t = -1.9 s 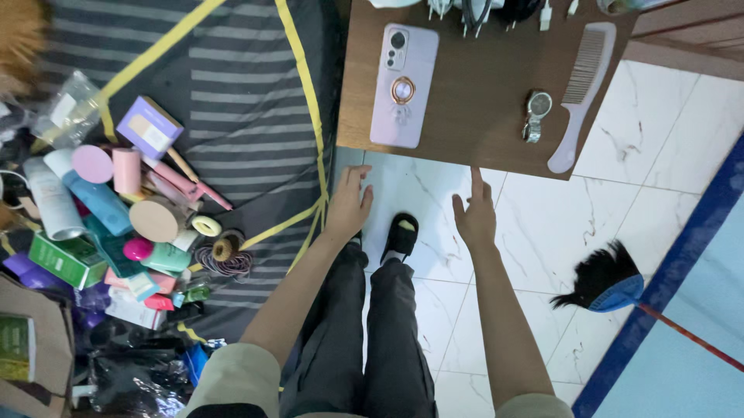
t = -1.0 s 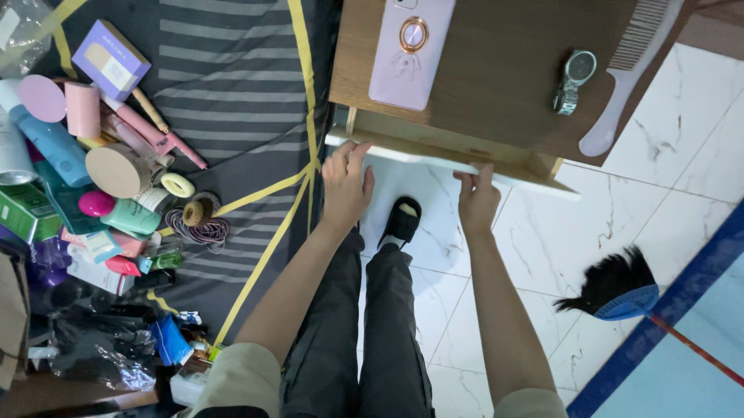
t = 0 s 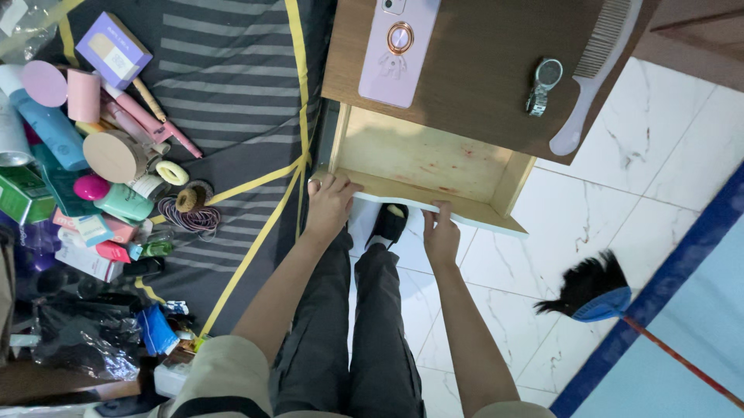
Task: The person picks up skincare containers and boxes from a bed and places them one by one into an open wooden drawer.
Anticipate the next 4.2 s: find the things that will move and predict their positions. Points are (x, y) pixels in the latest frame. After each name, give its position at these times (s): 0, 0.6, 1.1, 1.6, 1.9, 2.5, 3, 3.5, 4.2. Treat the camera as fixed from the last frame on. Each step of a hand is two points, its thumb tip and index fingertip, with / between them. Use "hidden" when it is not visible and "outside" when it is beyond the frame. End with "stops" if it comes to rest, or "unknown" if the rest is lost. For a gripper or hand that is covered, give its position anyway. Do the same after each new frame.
wooden drawer with white front: (423, 166) (402, 148) stops
brown fabric bag with dark strap: (6, 290) (6, 290) (6, 290) (6, 290) (6, 290) (6, 290) (17, 281) (63, 269) (67, 287)
tall purple Grace and Glow spray bottle: (29, 258) (29, 258) (29, 258) (29, 258) (29, 258) (29, 258) (29, 258) outside outside
left hand: (351, 199)/(360, 189) (300, 243)/(290, 222) (149, 339)/(121, 331) (56, 386)/(33, 382) (20, 383)/outside outside outside outside outside
right hand: (427, 210)/(437, 204) (370, 222)/(375, 203) (206, 289)/(205, 270) (52, 333)/(32, 310) (15, 299)/outside outside (15, 302)/(33, 291) outside/(27, 284) outside

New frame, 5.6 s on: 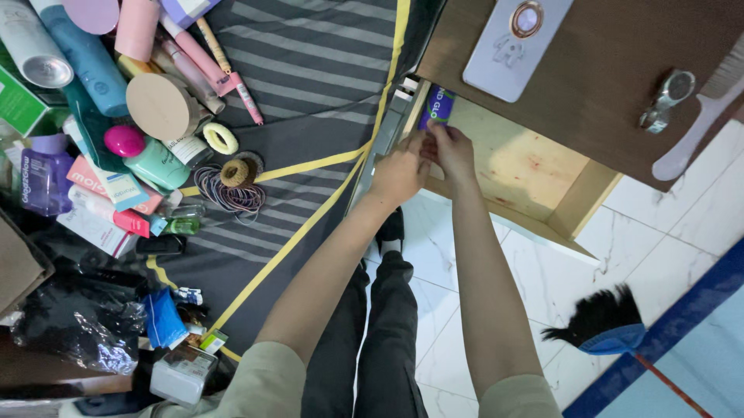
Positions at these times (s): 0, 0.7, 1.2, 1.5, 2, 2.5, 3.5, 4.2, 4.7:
tall purple Grace and Glow spray bottle: (437, 108) (437, 100) (416, 109) stops
blue bottle with white cap: (84, 58) (84, 58) (84, 58) (84, 58) (84, 58) (56, 58) (79, 127) (424, 190) (453, 154)
left hand: (425, 165)/(420, 132) (426, 172)/(423, 149) (410, 158)/(410, 134) (335, 165)/(335, 142) (56, 243)/(40, 225) outside outside (411, 233)/(399, 187) (422, 193)/(423, 178)
right hand: (433, 122)/(429, 130) (428, 107)/(431, 117) (423, 120)/(450, 112) (413, 149)/(435, 119) (96, 177)/(103, 147) outside outside/(21, 212) (419, 242)/(419, 230) (452, 176)/(458, 172)

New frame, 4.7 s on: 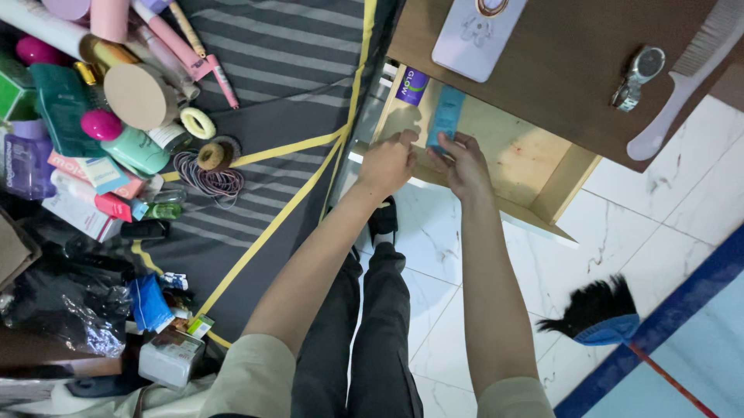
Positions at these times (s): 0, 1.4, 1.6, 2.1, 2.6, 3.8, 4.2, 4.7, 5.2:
blue bottle with white cap: (445, 118) (434, 102) (440, 102) (440, 77) stops
white spray can: (41, 23) (41, 23) (41, 23) (41, 23) (41, 23) outside (159, 128) (397, 173) (472, 127)
left hand: (411, 154)/(412, 138) (413, 159)/(410, 146) (411, 160)/(413, 147) (334, 153)/(331, 126) (15, 205)/outside outside (64, 174)/(50, 146) (375, 208)/(387, 181) (441, 170)/(444, 153)
right hand: (442, 135)/(449, 134) (441, 95)/(447, 92) (435, 106)/(454, 91) (375, 123)/(382, 108) outside outside (64, 219)/(25, 165) (377, 236)/(395, 202) (466, 153)/(479, 141)

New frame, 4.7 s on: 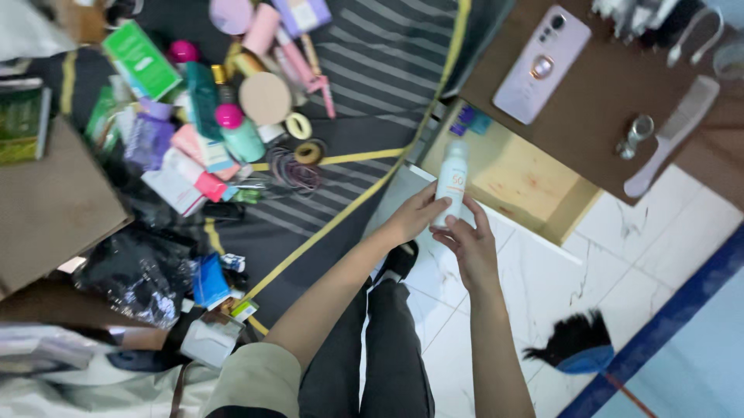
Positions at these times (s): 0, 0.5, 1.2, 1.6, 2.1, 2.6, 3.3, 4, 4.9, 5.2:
white spray can: (450, 186) (499, 167) (494, 150) (493, 144) (486, 138) stops
clear spray bottle of yellow liquid: (122, 107) (122, 107) (122, 107) (122, 107) (122, 107) (122, 107) (122, 107) (149, 120) (121, 124) (202, 158)
left hand: (448, 201)/(455, 184) (481, 191)/(485, 178) (473, 189)/(471, 184) (472, 188)/(471, 182) (473, 186)/(473, 178) (418, 186)/(415, 184) (221, 228)/(226, 226) (94, 172)/(74, 166) (84, 157)/(80, 158) (135, 196)/(152, 166)
right hand: (450, 220)/(461, 200) (500, 181)/(508, 176) (498, 150)/(505, 147) (498, 142)/(504, 141) (495, 160)/(508, 150) (448, 179)/(456, 163) (251, 192)/(243, 174) (117, 189)/(103, 184) (145, 174)/(143, 171) (179, 187)/(171, 188)

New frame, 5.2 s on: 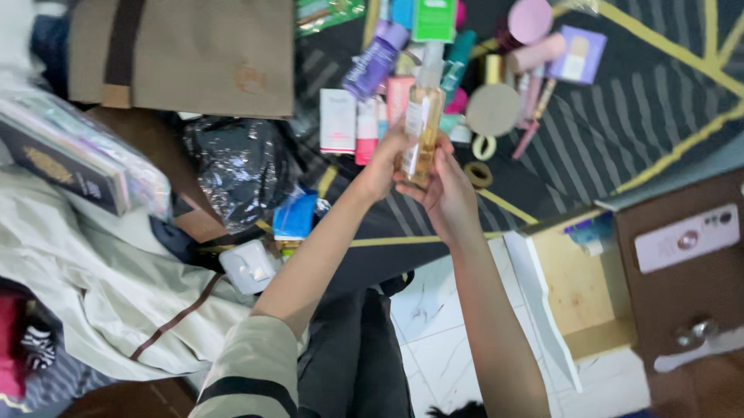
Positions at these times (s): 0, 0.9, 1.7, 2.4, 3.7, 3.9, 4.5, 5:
clear spray bottle of yellow liquid: (421, 122) (598, 325) (585, 300) (585, 297) (578, 282) stops
short purple Glad2Glow bottle: (374, 60) (374, 60) hidden hidden (355, 89) (360, 89) (374, 99) (499, 225)
left hand: (414, 136)/(436, 116) (595, 333)/(588, 318) (551, 313)/(547, 303) (553, 312)/(550, 303) (362, 129)/(338, 97) (364, 130)/(328, 96) (374, 134)/(360, 135) (491, 272)/(478, 240)
right hand: (445, 153)/(421, 143) (582, 352)/(576, 332) (583, 305)/(588, 301) (586, 293)/(596, 298) (453, 171)/(453, 161) (429, 155)/(431, 143) (404, 162)/(402, 147) (481, 259)/(494, 236)

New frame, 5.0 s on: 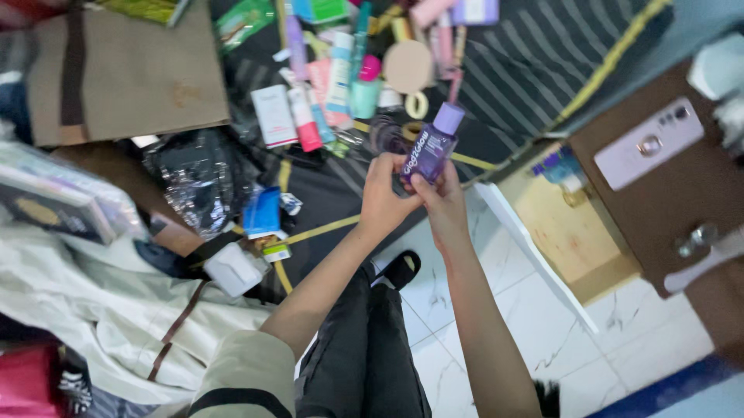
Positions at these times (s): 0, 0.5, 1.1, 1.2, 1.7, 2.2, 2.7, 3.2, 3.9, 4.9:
short purple Glad2Glow bottle: (431, 146) (575, 252) (582, 243) (582, 240) (573, 227) (578, 222) (584, 216) (590, 211) stops
left hand: (427, 188)/(404, 160) (546, 262)/(554, 238) (539, 260)/(539, 250) (538, 261)/(534, 251) (537, 262)/(530, 254) (538, 261)/(530, 253) (550, 261)/(551, 256) (521, 254)/(534, 247) (368, 180)/(370, 168) (293, 54)/(269, 25)
right hand: (413, 178)/(423, 155) (572, 266)/(562, 257) (581, 249)/(585, 250) (581, 245)/(585, 246) (581, 233)/(590, 232) (588, 231)/(598, 231) (568, 239)/(587, 237) (546, 249)/(554, 238) (404, 165)/(407, 148) (311, 57)/(339, 15)

